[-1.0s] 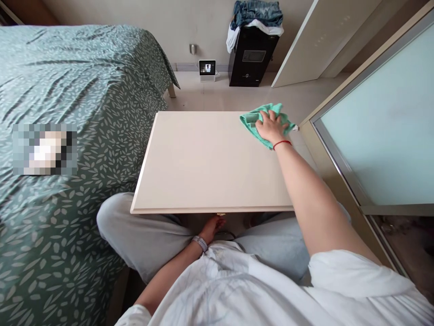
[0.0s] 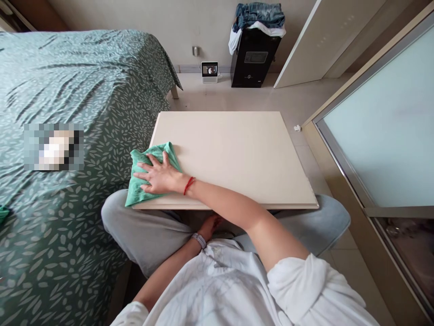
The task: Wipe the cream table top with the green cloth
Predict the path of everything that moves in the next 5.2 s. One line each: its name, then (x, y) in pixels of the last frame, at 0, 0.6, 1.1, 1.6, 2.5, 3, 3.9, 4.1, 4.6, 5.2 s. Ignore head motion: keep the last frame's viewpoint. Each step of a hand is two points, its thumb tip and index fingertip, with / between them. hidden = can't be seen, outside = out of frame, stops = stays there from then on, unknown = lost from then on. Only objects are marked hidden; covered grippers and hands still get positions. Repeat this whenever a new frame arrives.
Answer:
mint green cloth: (153, 174) (278, 148) (216, 152) (170, 178) (276, 179) (156, 191) (267, 124) (280, 135) (185, 143) (213, 136)
right hand: (141, 184)/(134, 174) (267, 146)/(266, 136) (202, 156)/(205, 141) (161, 189)/(153, 174) (257, 178)/(264, 165) (153, 209)/(136, 207) (255, 120)/(256, 114) (276, 127)/(283, 123) (172, 151)/(172, 135) (201, 140)/(202, 121)

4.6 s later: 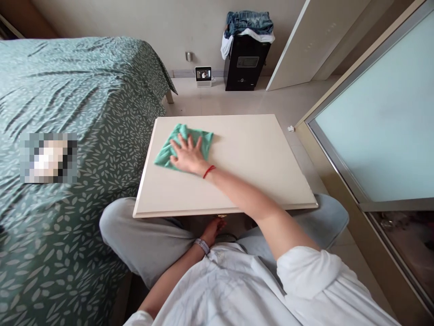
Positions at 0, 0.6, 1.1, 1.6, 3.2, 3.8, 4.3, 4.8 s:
mint green cloth: (184, 149) (212, 140) (271, 152) (154, 178) (172, 184) (288, 181) (182, 197) (152, 158)
right hand: (171, 157)/(170, 141) (199, 144)/(200, 126) (256, 146)/(263, 136) (141, 188)/(134, 173) (163, 193)/(152, 179) (278, 175)/(280, 163) (169, 213)/(160, 192) (138, 166)/(136, 157)

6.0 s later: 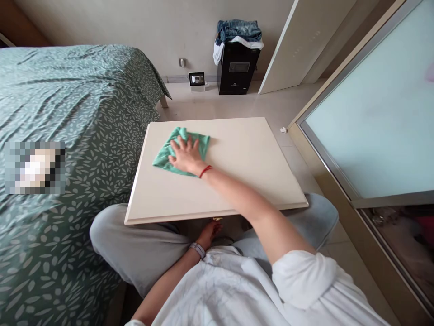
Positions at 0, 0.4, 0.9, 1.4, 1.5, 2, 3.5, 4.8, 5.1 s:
mint green cloth: (182, 151) (168, 171) (261, 150) (191, 161) (170, 171) (210, 160) (202, 192) (150, 181) (215, 157)
right hand: (170, 157)/(171, 142) (160, 178)/(150, 167) (250, 147)/(250, 137) (179, 167)/(180, 151) (157, 179)/(156, 162) (200, 167)/(194, 154) (189, 209)/(184, 186) (139, 193)/(130, 181) (204, 160)/(200, 147)

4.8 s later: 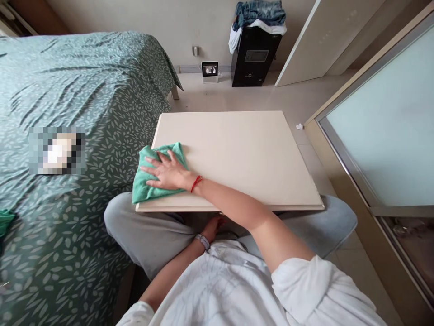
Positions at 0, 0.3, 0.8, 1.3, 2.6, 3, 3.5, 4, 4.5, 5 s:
mint green cloth: (159, 171) (225, 151) (286, 163) (186, 146) (256, 124) (167, 140) (203, 121) (278, 131) (288, 165) (240, 120)
right hand: (149, 183)/(140, 170) (213, 153)/(210, 140) (272, 156)/(280, 145) (175, 154)/(176, 138) (241, 125)/(247, 115) (156, 148)/(153, 133) (191, 124)/(192, 114) (271, 128)/(274, 121) (275, 162)/(279, 151) (220, 117)/(230, 109)

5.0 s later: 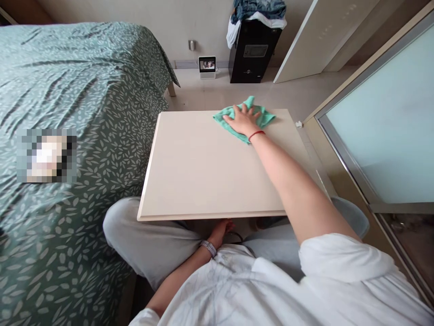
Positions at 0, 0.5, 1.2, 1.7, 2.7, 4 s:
mint green cloth: (244, 119) (170, 131) (243, 124) (282, 140) (227, 146) (184, 174)
right hand: (223, 116)/(233, 108) (150, 143)/(151, 130) (228, 126)/(228, 115) (264, 133)/(271, 125) (216, 157)/(207, 143) (172, 189)/(163, 172)

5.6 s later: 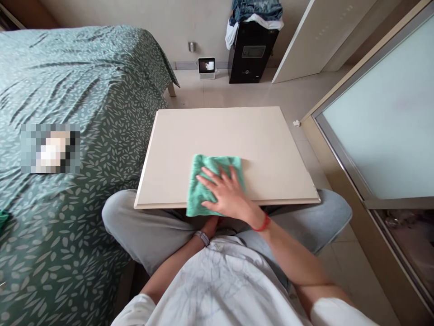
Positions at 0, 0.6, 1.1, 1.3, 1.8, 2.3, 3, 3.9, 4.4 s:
mint green cloth: (215, 185) (282, 148) (256, 116) (213, 116) (160, 152) (272, 127) (173, 148) (289, 158) (165, 170)
left hand: (225, 207)/(226, 211) (221, 215)/(223, 215) (225, 214)/(225, 215) stops
right hand: (199, 203)/(195, 178) (270, 146)/(274, 134) (239, 114)/(244, 105) (196, 119)/(200, 107) (153, 164)/(142, 157) (260, 126)/(261, 117) (159, 158)/(160, 141) (278, 148)/(283, 140) (149, 181)/(153, 161)

